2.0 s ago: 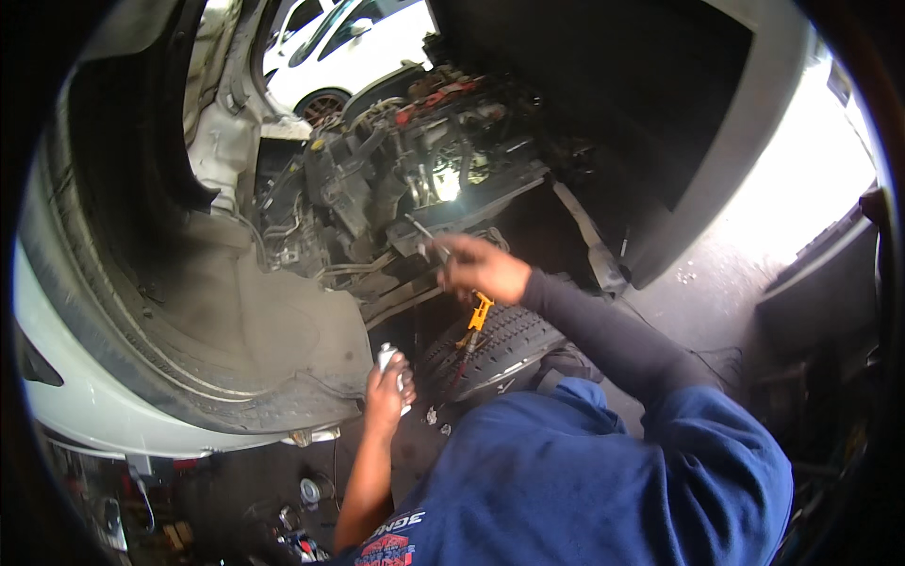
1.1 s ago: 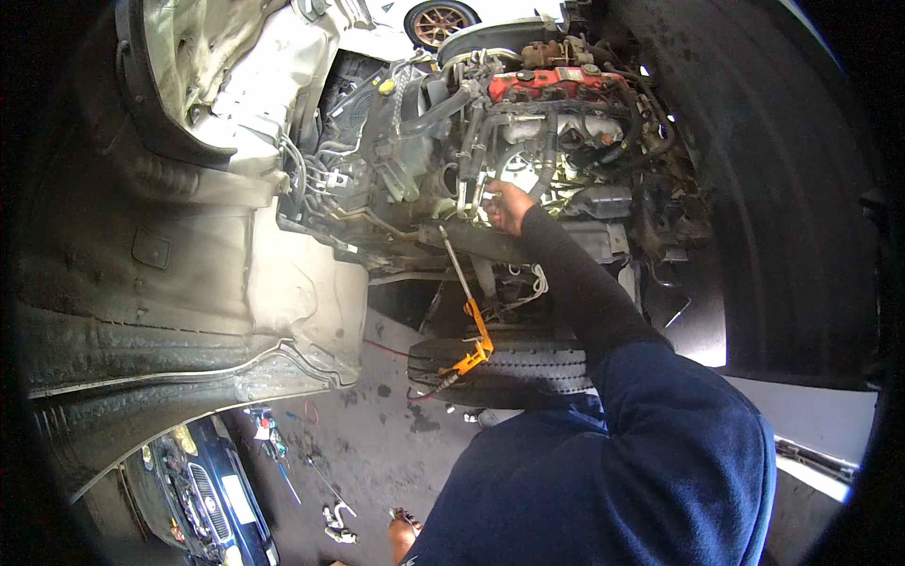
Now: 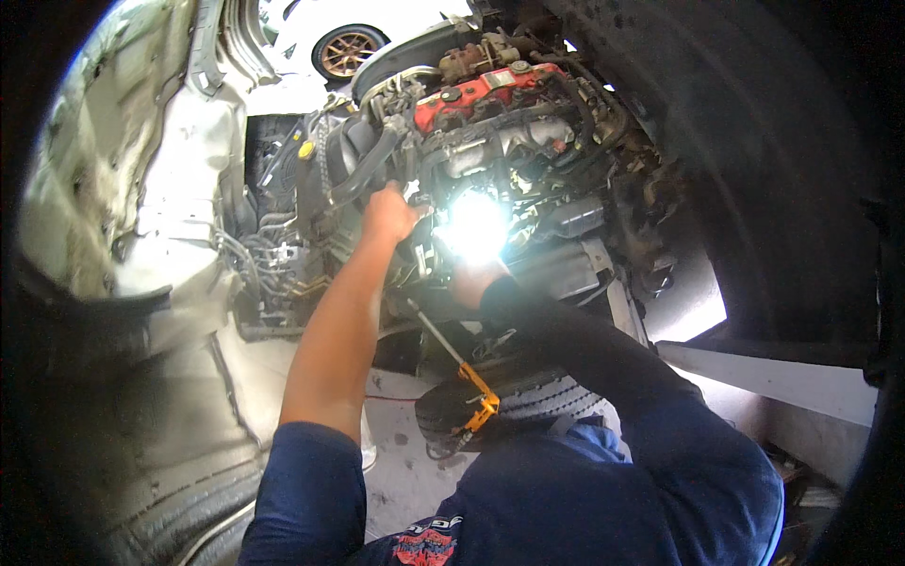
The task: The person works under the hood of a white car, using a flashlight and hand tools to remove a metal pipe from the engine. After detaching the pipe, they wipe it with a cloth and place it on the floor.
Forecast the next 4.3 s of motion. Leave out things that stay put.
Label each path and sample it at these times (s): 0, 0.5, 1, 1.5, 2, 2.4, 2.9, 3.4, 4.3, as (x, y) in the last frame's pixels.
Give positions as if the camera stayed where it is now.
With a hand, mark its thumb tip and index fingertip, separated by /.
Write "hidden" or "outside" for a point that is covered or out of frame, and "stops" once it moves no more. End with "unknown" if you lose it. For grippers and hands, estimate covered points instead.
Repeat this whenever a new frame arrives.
small white sealant tube: (410, 192) (440, 192) (398, 178) (407, 179) (421, 189) (407, 188) (417, 185) (419, 208) (422, 266)
thin black rubber hose: (414, 175) (420, 174) (426, 173) (431, 171) (413, 167) (409, 166) (410, 167) (406, 174) (397, 191)
left hand: (427, 208)/(394, 192) (425, 198)/(422, 195) (406, 205)/(391, 187) (424, 202)/(406, 207) (428, 204)/(420, 214) (424, 197)/(417, 208) (433, 197)/(428, 208) (444, 218)/(423, 221) (426, 276)/(413, 278)
right hand: (458, 277)/(444, 231) (472, 277)/(461, 235) (463, 241)/(439, 231) (477, 243)/(448, 232) (478, 239)/(475, 228) (485, 255)/(484, 237) (480, 261)/(485, 236) (485, 254)/(493, 237) (451, 272)/(433, 255)

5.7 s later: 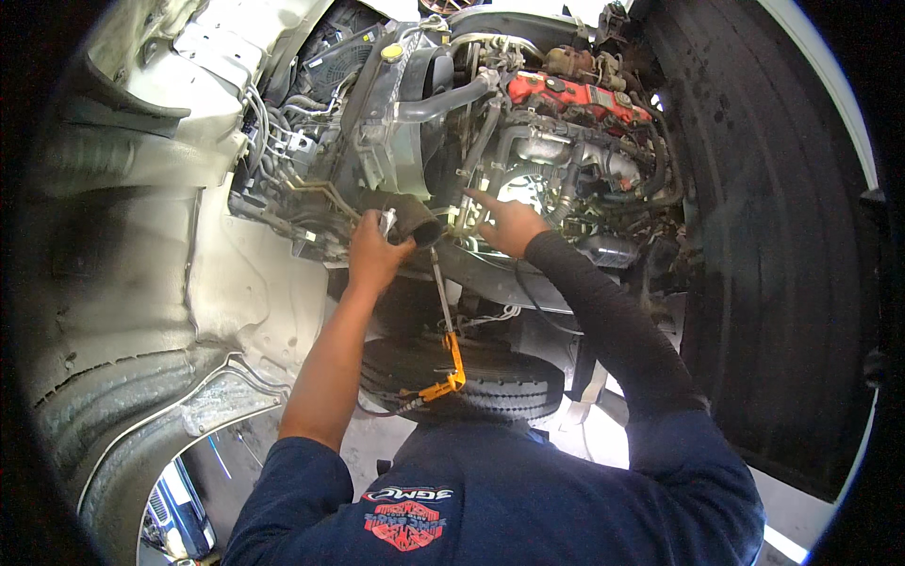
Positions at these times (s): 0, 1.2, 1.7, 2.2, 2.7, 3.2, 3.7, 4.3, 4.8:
small white sealant tube: (387, 222) (425, 169) (423, 137) (435, 143) (440, 139) (458, 144) (450, 143) (462, 150) (456, 163)
left hand: (411, 239)/(384, 220) (450, 186)/(431, 177) (433, 158)/(424, 161) (451, 161)/(441, 169) (463, 154)/(455, 161) (477, 160)/(464, 163) (470, 159)/(456, 165) (479, 175)/(453, 172) (471, 183)/(453, 179)
right hand: (485, 228)/(472, 190) (487, 201)/(478, 189) (470, 203)/(460, 186) (488, 196)/(483, 192) (533, 220)/(538, 199) (537, 243)/(547, 224) (534, 242)/(546, 220) (534, 242)/(548, 221) (533, 242)/(553, 217)

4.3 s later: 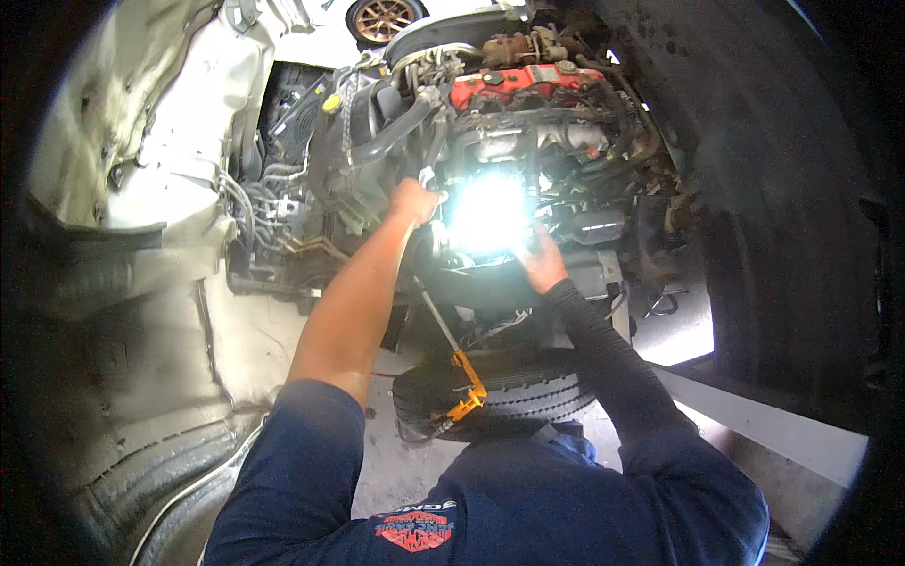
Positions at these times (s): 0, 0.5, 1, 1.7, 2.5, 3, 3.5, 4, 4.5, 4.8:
small white sealant tube: (424, 178) (422, 192) (416, 247) (397, 483) outside outside hidden hidden hidden hidden
left hand: (447, 196)/(424, 201) (441, 207)/(425, 208) (427, 252)/(411, 242) (406, 486)/(397, 481) outside outside outside outside outside outside
right hand: (516, 246)/(525, 220) (514, 246)/(529, 215) (484, 254)/(488, 202) (406, 491)/(356, 482) outside (485, 529)/(468, 514) (541, 451)/(546, 440) (546, 425)/(544, 402) (508, 359)/(530, 327) (504, 395)/(521, 364)

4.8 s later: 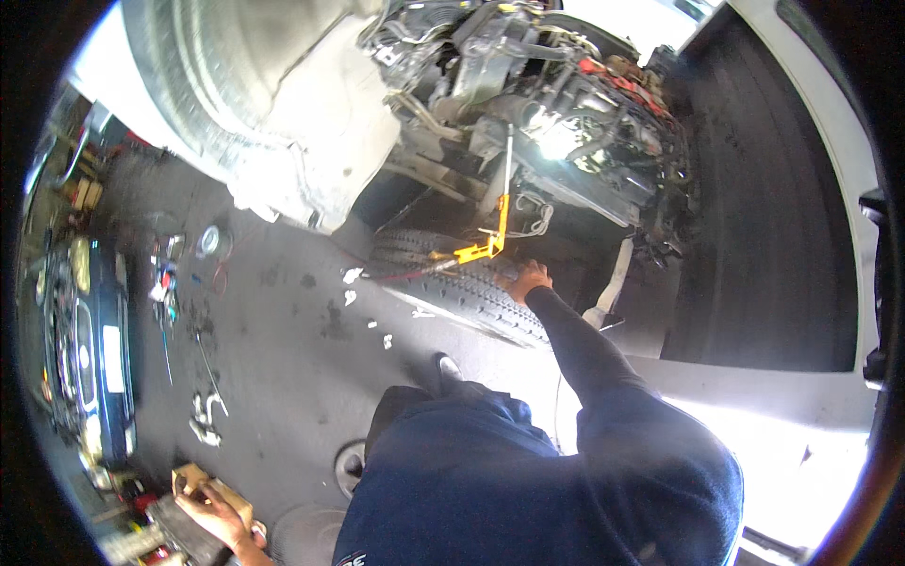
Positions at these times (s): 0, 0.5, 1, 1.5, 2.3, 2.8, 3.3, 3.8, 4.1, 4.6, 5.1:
long metal wrench: hidden hidden hidden hidden (440, 199) (508, 163) (545, 115) stops
small dark metal socket: (195, 494) (285, 339) (293, 314) (365, 301) hidden hidden hidden hidden hidden hidden hidden
left hand: (197, 487)/(179, 481) (298, 350)/(289, 326) (303, 327)/(298, 308) (371, 315)/(368, 298) (426, 286)/(415, 272) (468, 213)/(450, 210) (555, 113)/(532, 114) (542, 115)/(515, 114) (542, 118)/(514, 116) (532, 111)/(509, 111) (531, 110)/(509, 111)
right hand: (498, 277)/(520, 264) (426, 256)/(428, 246) (418, 252)/(421, 247) (416, 246)/(419, 247) (429, 215)/(441, 211) (519, 160)/(502, 169) (552, 111)/(542, 112) (557, 112)/(543, 108) (558, 108)/(547, 108) (557, 118)/(547, 114) (559, 116)/(546, 114)

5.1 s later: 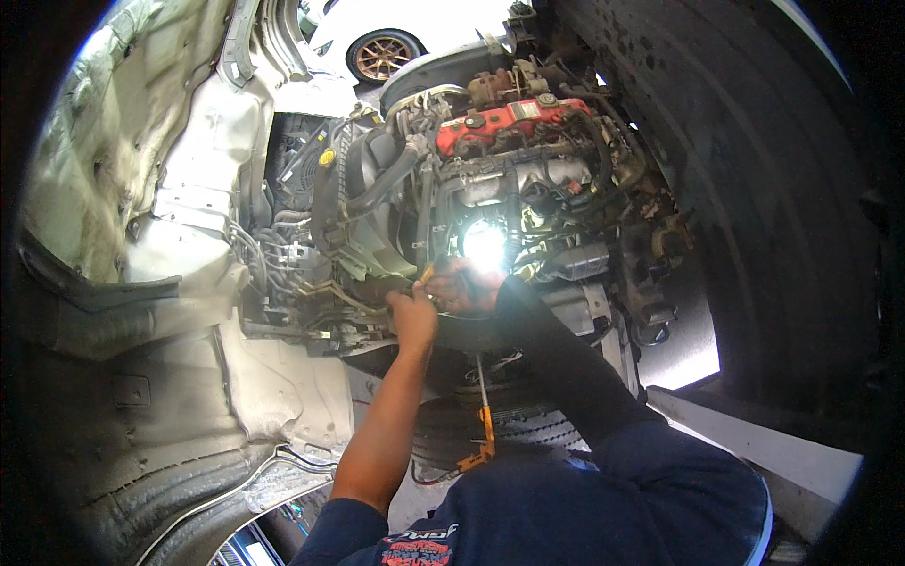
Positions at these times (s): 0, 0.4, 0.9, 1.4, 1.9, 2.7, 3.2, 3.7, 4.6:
long metal wrench: (427, 276) (426, 278) (424, 289) (428, 294) (426, 311) stops
left hand: (416, 284)/(402, 293) (419, 281)/(406, 290) (412, 305)/(405, 310) (434, 361)/(436, 369) (430, 416)/(432, 422) (430, 431)/(431, 440) (423, 437)/(425, 442) stops
right hand: (445, 270)/(433, 275) (440, 270)/(429, 274) (432, 266)/(428, 273) (430, 266)/(431, 275) (437, 289)/(434, 298) (428, 299)/(423, 306) (413, 301)/(409, 307) (422, 302)/(417, 308) (421, 310)/(418, 314)

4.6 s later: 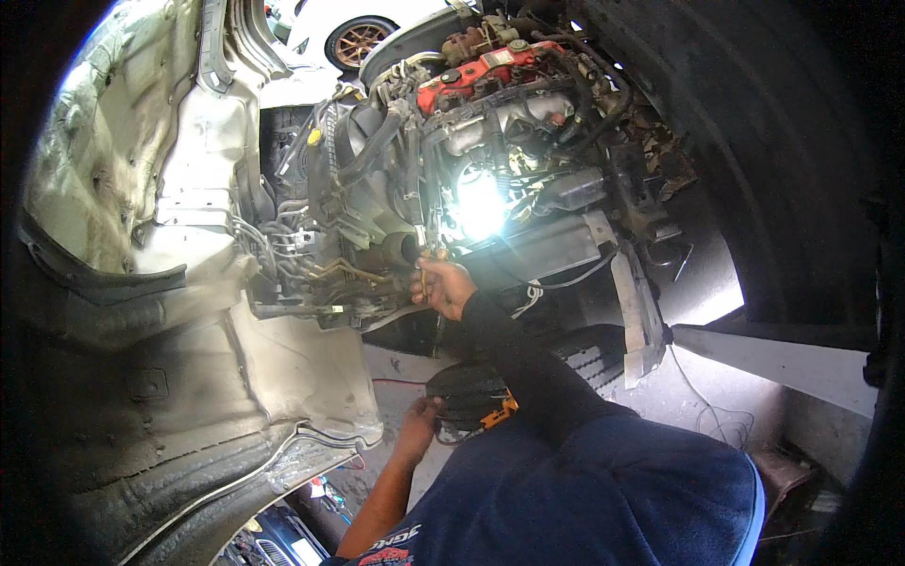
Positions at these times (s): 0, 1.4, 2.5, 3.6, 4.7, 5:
left hand: (437, 398)/(440, 404) (435, 179)/(411, 183) (428, 186)/(425, 189) (432, 178)/(428, 180) stops
right hand: (421, 261)/(419, 266) (421, 269)/(423, 273) (414, 276)/(410, 279) (436, 275)/(427, 278) stops

